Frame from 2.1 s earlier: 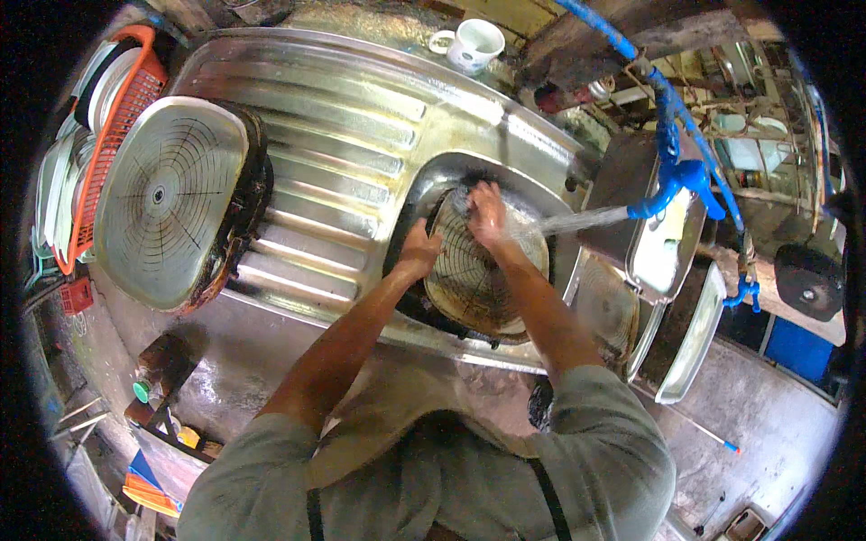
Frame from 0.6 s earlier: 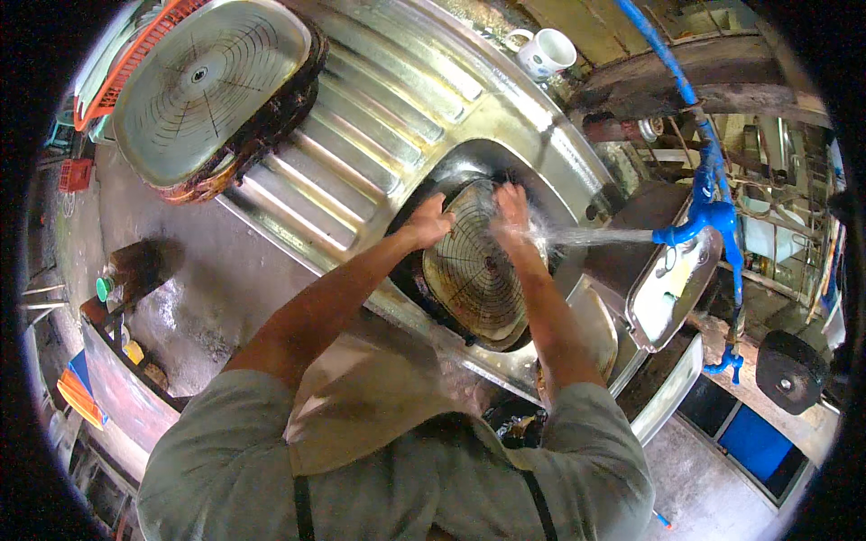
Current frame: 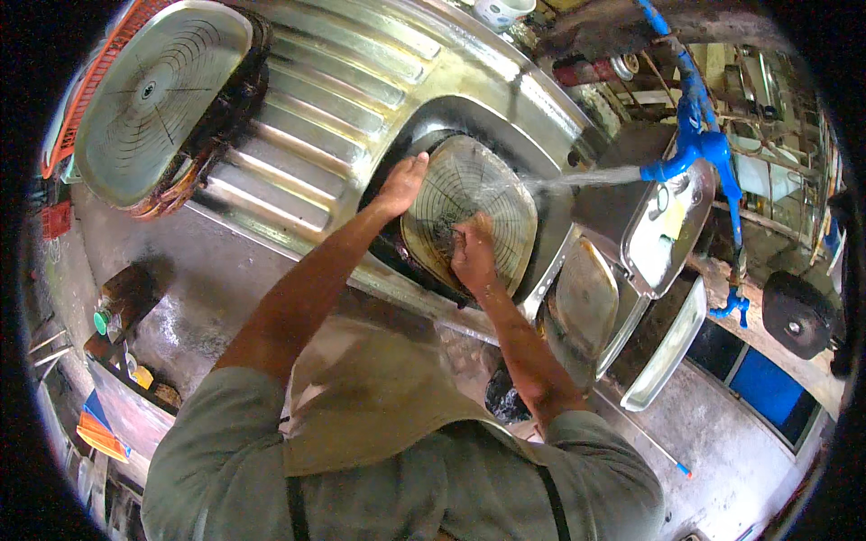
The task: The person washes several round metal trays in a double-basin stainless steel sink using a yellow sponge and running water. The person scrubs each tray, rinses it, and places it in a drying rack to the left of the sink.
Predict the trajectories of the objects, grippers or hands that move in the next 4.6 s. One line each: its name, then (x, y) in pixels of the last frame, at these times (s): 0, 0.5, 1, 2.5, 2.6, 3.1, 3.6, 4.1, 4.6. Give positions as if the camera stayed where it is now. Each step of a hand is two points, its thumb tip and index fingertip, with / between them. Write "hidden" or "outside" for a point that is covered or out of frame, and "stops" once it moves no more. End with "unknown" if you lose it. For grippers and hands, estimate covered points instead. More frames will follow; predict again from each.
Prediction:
steel wool scrubber: (457, 238) (471, 282) (477, 284) (499, 171) (449, 155) (439, 237) (482, 175) (541, 95) (541, 95)
yellow and green sponge: (671, 220) (671, 220) (671, 220) (671, 220) (671, 220) (671, 220) (671, 220) (637, 225) (603, 230)
left hand: (427, 153)/(425, 164) (432, 152)/(423, 158) (421, 144)/(421, 156) (425, 155)/(422, 168) (404, 148)/(407, 157) (426, 158)/(420, 157) (446, 152)/(432, 160) (435, 154)/(425, 160) (431, 147)/(424, 159)
right hand: (471, 228)/(469, 224) (466, 277)/(463, 272) (475, 283)/(472, 276) (481, 174)/(498, 167) (437, 158)/(455, 145) (437, 234)/(445, 223) (621, 201)/(602, 187) (642, 205)/(654, 194) (594, 244)/(604, 226)

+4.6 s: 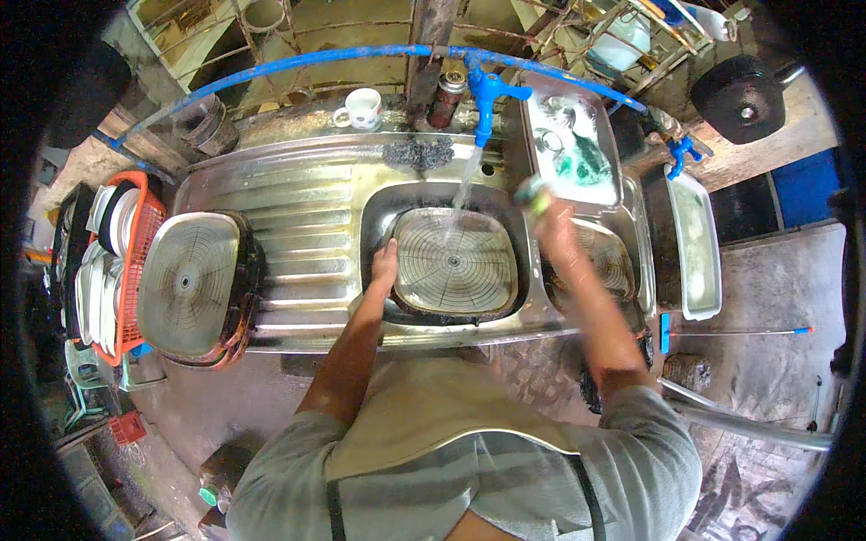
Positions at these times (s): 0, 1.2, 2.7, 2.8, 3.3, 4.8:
ribbed metal grill tray: (453, 262) (444, 266) (436, 268) (435, 267) (432, 258) (388, 214)
yellow and green sponge: (534, 197) (401, 275) (409, 289) (411, 300) (451, 307) hidden
left hand: (390, 237)/(395, 248) (378, 239)/(387, 252) (381, 251)/(380, 259) (377, 253)/(372, 258) (382, 245)/(377, 243) (341, 192)/(330, 187)
right hand: (537, 213)/(532, 195) (406, 287)/(409, 279) (419, 303)/(419, 289) (416, 320)/(416, 306) (442, 325)/(449, 313) (441, 133)/(424, 139)

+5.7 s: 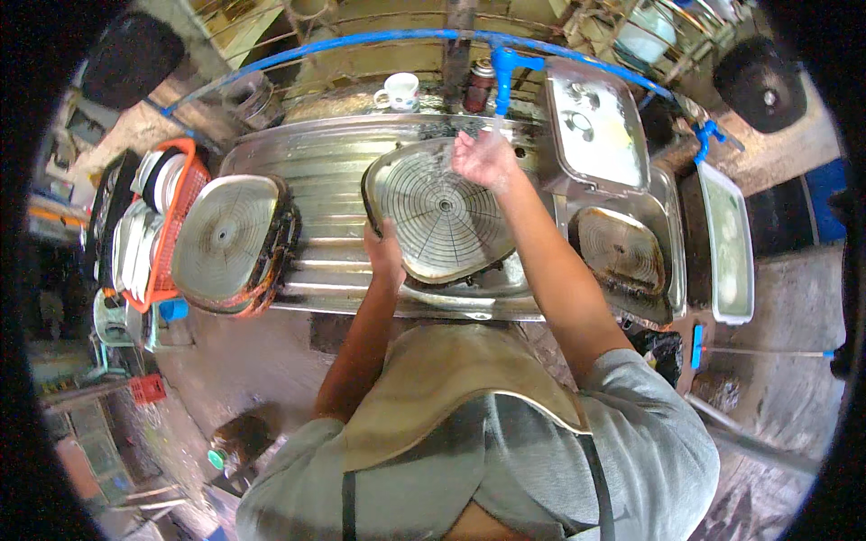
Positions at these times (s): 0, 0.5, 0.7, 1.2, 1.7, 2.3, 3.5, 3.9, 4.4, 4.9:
ribbed metal grill tray: (444, 207) (455, 220) (439, 197) (229, 203) (243, 198) stops
ribbed metal grill tray: (618, 248) (618, 248) (603, 243) (613, 241) (577, 285) (449, 233) (470, 254) (473, 248) (480, 246) (480, 243)
steel wool scrubber: (437, 137) (437, 137) (437, 137) (437, 137) (435, 137) (433, 138) (512, 252) (504, 218) (444, 285) (518, 273)
left hand: (389, 217)/(385, 213) (396, 230)/(390, 231) (392, 197)/(385, 197) (187, 252)/(182, 247) (220, 321)/(240, 326) (406, 252)/(414, 247) (421, 256)/(413, 255) (429, 245)/(421, 246) (426, 235)/(425, 244) (422, 231)/(420, 239)
right hand: (478, 128)/(458, 131) (632, 211)/(626, 213) (633, 264)/(642, 267) (665, 255)/(666, 261) (655, 296)/(645, 288) (444, 152)/(437, 129) (507, 239)/(508, 230) (498, 233)/(500, 222) (470, 270)/(469, 268) (507, 282)/(497, 272)

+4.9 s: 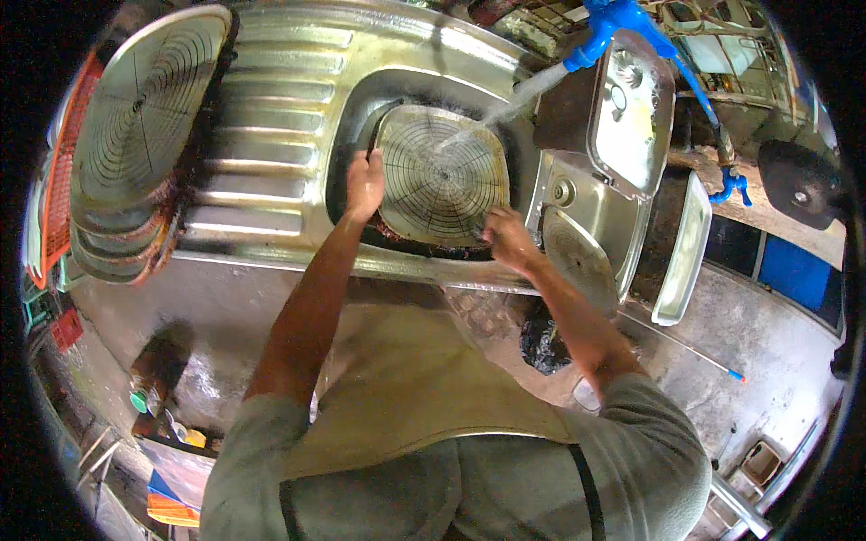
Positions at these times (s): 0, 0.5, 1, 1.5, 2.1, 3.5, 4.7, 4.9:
steel wool scrubber: (487, 233) (486, 231) (452, 232) (489, 231) (404, 160) (443, 31) stops
yellow and green sponge: hidden hidden hidden hidden hidden (634, 121) (433, 126) (397, 175)
left hand: (378, 149)/(371, 154) (379, 139)/(369, 144) (385, 135)/(375, 140) (391, 140)/(379, 144) (376, 136)/(379, 146) (376, 125)/(373, 146) (382, 143)/(374, 143) (386, 146)/(378, 149)
right hand: (469, 236)/(461, 222) (490, 235)/(488, 229) (466, 238)/(468, 235) (477, 233)/(480, 227) (409, 167)/(409, 161) (612, 111)/(635, 85) (427, 142)/(432, 117) (407, 200)/(411, 172)

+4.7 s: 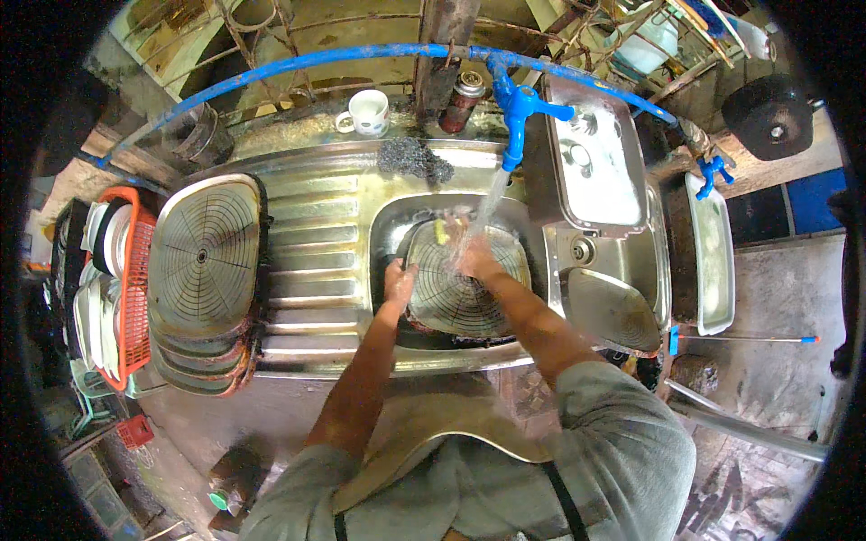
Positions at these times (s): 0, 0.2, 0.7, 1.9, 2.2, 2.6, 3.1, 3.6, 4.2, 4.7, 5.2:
ribbed metal grill tray: (464, 280) (469, 277) (464, 277) (434, 265) (449, 243) (455, 233) (450, 237) (444, 231) (445, 241) (435, 238) (400, 251)
yellow and green sponge: (444, 231) (427, 284) (416, 274) (468, 311) (623, 178) (612, 165) stops
left hand: (407, 259)/(401, 259) (411, 260)/(406, 263) (395, 254)/(400, 260) (390, 257)/(374, 249) (428, 227)/(424, 198) (457, 216)/(448, 191) (455, 217)/(438, 187) (460, 216)/(449, 192) (382, 254)/(377, 251) (387, 255)/(377, 246) (350, 257)/(330, 263)
right hand: (443, 247)/(441, 224) (441, 302)/(438, 278) (418, 290)/(422, 268) (477, 320)/(474, 299) (594, 192)/(628, 181) (592, 193)/(602, 186) (553, 228)/(554, 227) (450, 270)/(449, 244) (463, 160)/(442, 184) (467, 167)/(465, 183) (639, 293)/(647, 303)

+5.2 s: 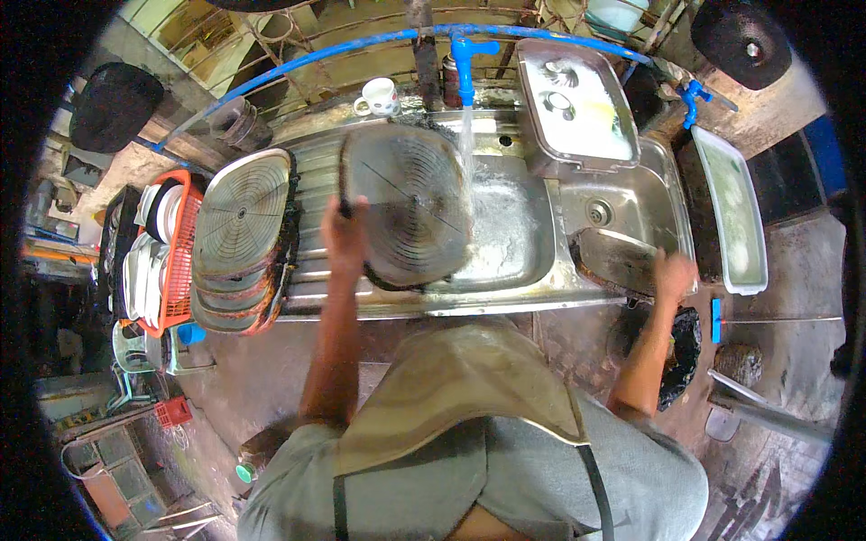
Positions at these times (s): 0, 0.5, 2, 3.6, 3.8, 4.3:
ribbed metal grill tray: (410, 204) (218, 227) stops
ribbed metal grill tray: (622, 264) (630, 265) (463, 226) (468, 231) (469, 232) (476, 232)
steel wool scrubber: (414, 128) (414, 128) (451, 249) (472, 270) (506, 220) (486, 232)
left hand: (360, 200)/(347, 209) (189, 266)/(192, 267) (427, 234)/(433, 228) (417, 221)/(438, 227) (419, 218)/(438, 223) (421, 215)/(443, 220)
right hand: (655, 249)/(666, 261) (674, 289)/(675, 284) (455, 251)/(459, 243) (472, 279)/(471, 270) (510, 221)/(516, 213) (481, 232)/(485, 229)

